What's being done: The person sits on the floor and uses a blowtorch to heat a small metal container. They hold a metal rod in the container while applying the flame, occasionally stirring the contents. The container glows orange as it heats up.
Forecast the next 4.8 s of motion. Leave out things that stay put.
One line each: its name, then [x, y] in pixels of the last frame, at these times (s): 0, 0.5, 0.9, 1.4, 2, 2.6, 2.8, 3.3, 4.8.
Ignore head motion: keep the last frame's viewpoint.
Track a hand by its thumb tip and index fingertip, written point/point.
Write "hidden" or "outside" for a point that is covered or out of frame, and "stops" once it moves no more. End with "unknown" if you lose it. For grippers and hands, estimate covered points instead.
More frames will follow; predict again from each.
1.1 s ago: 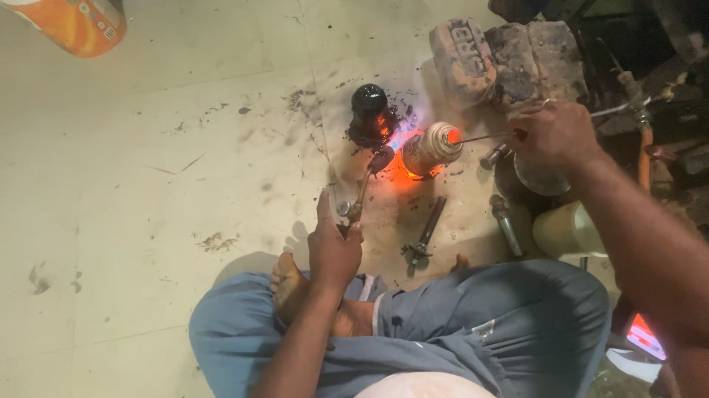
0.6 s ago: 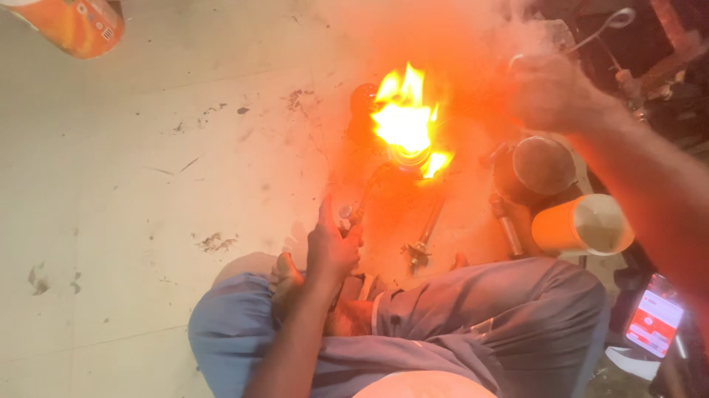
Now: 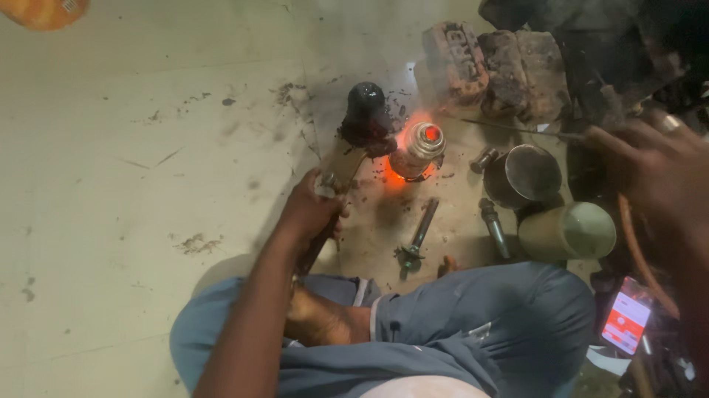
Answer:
gas blowtorch: [329, 190] [324, 191] [314, 192] [359, 232] [394, 240] [392, 241] [377, 233] [382, 248] [345, 253]
thin metal rod: [565, 136] [555, 247] [544, 239] [551, 241] [557, 240] [563, 243] [564, 246] [562, 246] hidden
left hand: [342, 201]/[324, 169] [331, 192]/[321, 167] [319, 192]/[302, 165] [363, 244]/[333, 206] [398, 259]/[362, 215] [394, 260]/[361, 220] [382, 248]/[347, 206] [386, 263]/[350, 220] [348, 278]/[300, 235]
right hand: [606, 170]/[602, 137] [571, 263]/[576, 254] [556, 253]/[560, 246] [561, 258]/[567, 253] [563, 259]/[573, 252] [565, 256]/[573, 251] [566, 257]/[575, 252] [564, 259]/[573, 253] [367, 285]/[363, 248]

